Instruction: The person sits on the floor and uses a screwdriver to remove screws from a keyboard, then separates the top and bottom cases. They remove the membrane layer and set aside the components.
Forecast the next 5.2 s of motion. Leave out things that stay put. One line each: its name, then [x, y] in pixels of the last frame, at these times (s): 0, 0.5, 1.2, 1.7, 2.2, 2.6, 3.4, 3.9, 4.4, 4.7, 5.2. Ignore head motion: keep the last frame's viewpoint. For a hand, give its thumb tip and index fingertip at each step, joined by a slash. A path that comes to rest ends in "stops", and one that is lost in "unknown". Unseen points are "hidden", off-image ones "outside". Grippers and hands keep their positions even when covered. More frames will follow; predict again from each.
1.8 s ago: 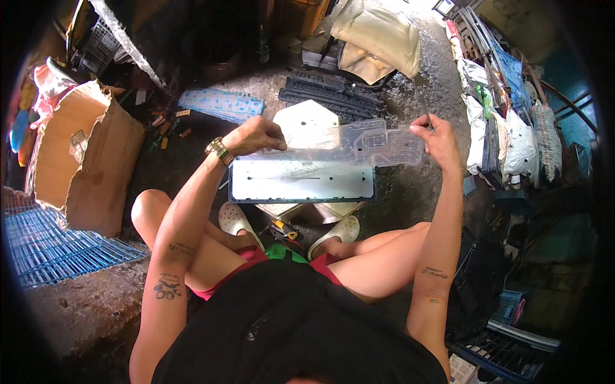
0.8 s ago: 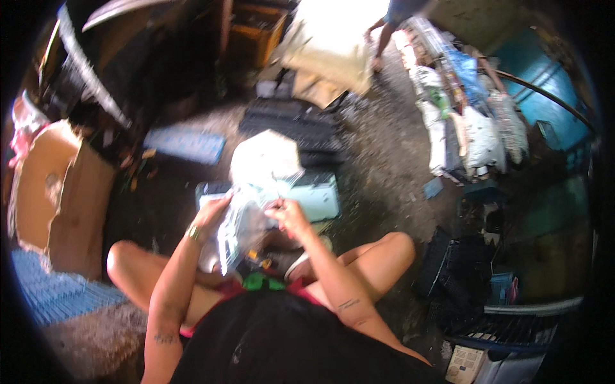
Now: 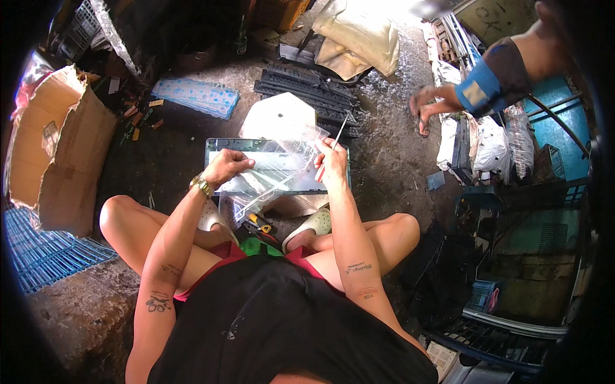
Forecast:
clear keyboard membrane with circuit traces: [269, 180] [270, 182] [265, 177] [241, 194] [251, 183] [256, 182] [240, 183] [248, 179] [255, 164] [243, 171] [222, 182]
clear plastic spacer sheet: [286, 165] [297, 165] [375, 118] [299, 160] [405, 148] [331, 153] [250, 184] [276, 169] [352, 121] [308, 131] hidden
red-handled screwdriver: [333, 146] [340, 145] [402, 149] [339, 156] hidden hidden [259, 185] [322, 136] [426, 127] [316, 142] [311, 155]
left hand: [255, 161]/[250, 169] [261, 162]/[256, 169] [250, 166]/[247, 172] [256, 163]/[246, 172] [242, 167]/[234, 171] [242, 160]/[235, 163] [244, 154]/[240, 162] [242, 160]/[242, 151] [243, 156]/[236, 135] [302, 150]/[304, 122] [40, 148]/[41, 142]
right hand: [319, 139]/[319, 140] [326, 135]/[327, 136] [395, 132]/[398, 126] [325, 155]/[330, 154] [426, 130]/[429, 133] [317, 162]/[326, 159] [274, 188]/[262, 180] [314, 141]/[330, 138] [418, 105]/[419, 108] [325, 135]/[321, 124] [351, 170]/[348, 154]

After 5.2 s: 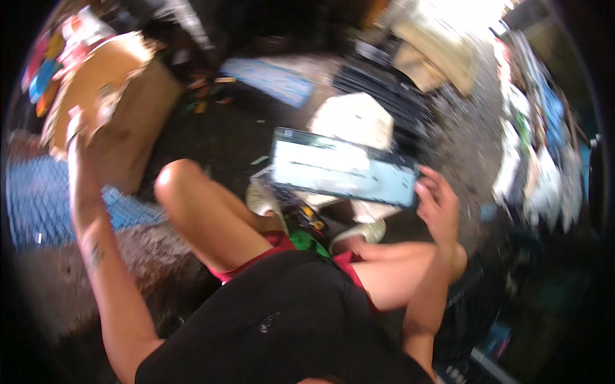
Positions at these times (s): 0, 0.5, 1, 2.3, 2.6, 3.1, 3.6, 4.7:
clear keyboard membrane with circuit traces: [288, 175] [313, 167] [306, 164] [191, 91] [224, 89] [233, 92] [297, 108] [267, 76]
red-handled screwdriver: [385, 166] [377, 170] [360, 176] [371, 121] [290, 89] [372, 157] [396, 128] [321, 81]
left hand: [93, 107]/[94, 101] [317, 181]/[315, 149] [259, 174]/[254, 156] [193, 59]/[197, 56] [223, 54]/[226, 56] [188, 48]/[199, 50] [226, 80]/[228, 76] [219, 70]/[206, 68]
right hand: [420, 190]/[420, 173] [363, 157]/[372, 142] [349, 175]/[348, 171] [355, 133]/[362, 122] [271, 117]/[291, 80] [351, 161]/[350, 160] [379, 125]/[377, 124] [312, 77]/[314, 74]

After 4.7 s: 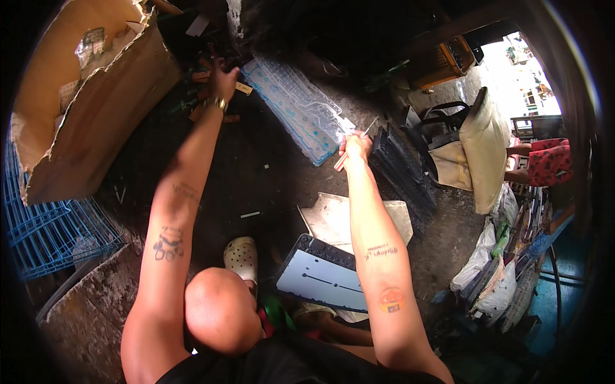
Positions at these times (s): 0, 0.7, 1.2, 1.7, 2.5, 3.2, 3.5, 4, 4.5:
red-handled screwdriver: [356, 144] [328, 159] [344, 188] [391, 290] [400, 271] [407, 283] [420, 291] [466, 352] [460, 310]
pale metal keyboard backplate: [332, 282] [332, 282] [332, 282] [345, 281] [338, 273] [339, 269] [344, 277] [425, 303] [447, 288]
black keyboard bottom case: [332, 276] [332, 276] [332, 276] [347, 276] [341, 271] [343, 268] [348, 278] [354, 288] [354, 288]
left hand: [239, 68]/[223, 58] [235, 130]/[233, 121] [270, 167]/[271, 165] [283, 247]/[283, 247] [295, 252]/[297, 252] [281, 233]/[287, 236] [279, 232]/[286, 236] [320, 240]/[328, 200] [439, 245]/[441, 237]
right hand: [348, 135]/[351, 131] [328, 142]/[336, 144] [349, 206]/[351, 196] [385, 305]/[393, 298] [393, 284]/[399, 277] [397, 283]/[398, 282] [410, 292]/[411, 292] [473, 348]/[476, 346] [458, 315]/[455, 316]

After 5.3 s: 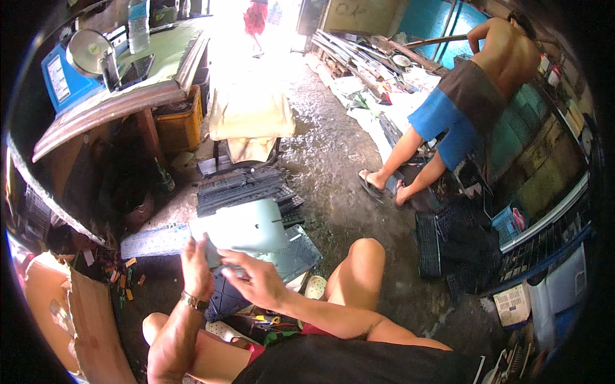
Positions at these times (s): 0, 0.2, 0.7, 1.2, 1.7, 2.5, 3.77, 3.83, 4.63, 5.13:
red-handled screwdriver: [266, 254] [248, 270] [262, 274] stops
pale metal keyboard backplate: [240, 228] [169, 207] [216, 240] [288, 255] [246, 238] [289, 269] [254, 274] [255, 275] [266, 271] [268, 270]
left hand: [197, 237]/[199, 232] [140, 223]/[146, 220] [182, 246]/[183, 243] [276, 289]/[283, 273] [204, 241]/[200, 227] [257, 268]/[250, 257] [220, 267]/[219, 254] [219, 266]/[219, 254] [233, 261]/[236, 255] [232, 264]/[231, 257]
right hand: [229, 274]/[229, 254] [252, 278]/[251, 267] [269, 243]/[261, 238] [313, 209]/[295, 223] [283, 226]/[276, 219] [329, 257]/[327, 245] [288, 275]/[283, 266] [289, 275]/[283, 267] [303, 262]/[298, 250] [303, 264]/[298, 254]

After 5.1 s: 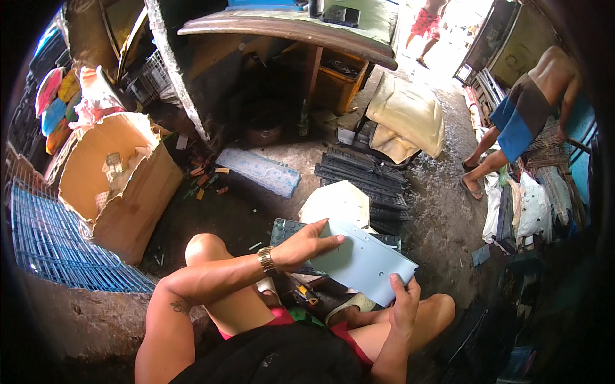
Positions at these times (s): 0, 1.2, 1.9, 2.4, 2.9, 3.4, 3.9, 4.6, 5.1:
pale metal keyboard backplate: [363, 261] [421, 223] [534, 233] hidden hidden hidden hidden hidden hidden
metallic vape with display: hidden [400, 276] [378, 281] [424, 324] [429, 331] [432, 331] [433, 329] [431, 329] [427, 330]
left hand: [342, 236]/[341, 229] [381, 271]/[399, 257] [367, 297]/[378, 247] [405, 310]/[433, 310] [405, 334]/[426, 333] [410, 335]/[428, 345] [409, 334]/[430, 343] [409, 328]/[428, 339] [400, 331]/[419, 344]
right hand: [394, 275]/[394, 264] [441, 222]/[441, 223] [552, 242]/[545, 243] [454, 270]/[453, 267] [413, 261]/[416, 256] stops

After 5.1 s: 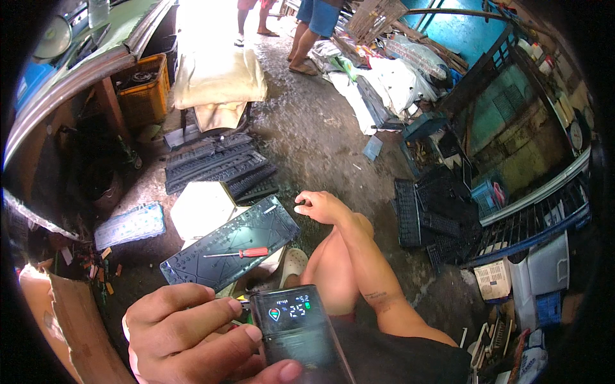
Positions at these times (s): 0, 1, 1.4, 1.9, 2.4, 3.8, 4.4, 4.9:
red-handled screwdriver: [238, 253] [238, 253] [238, 253] [238, 253] [238, 253] [263, 221] [277, 185] [293, 182]
metallic vape with display: [300, 336] [284, 324] [272, 289] [247, 241] [56, 42] hidden hidden hidden
left hand: [272, 348]/[288, 368] [257, 336]/[273, 352] [233, 300]/[259, 283] [220, 254]/[231, 227] unknown
right hand: [297, 209]/[298, 202] [298, 210]/[299, 202] [298, 210]/[300, 202] [299, 209]/[300, 201] [302, 206]/[302, 196] [261, 222]/[261, 220] [280, 195]/[282, 194] [292, 190]/[295, 190]

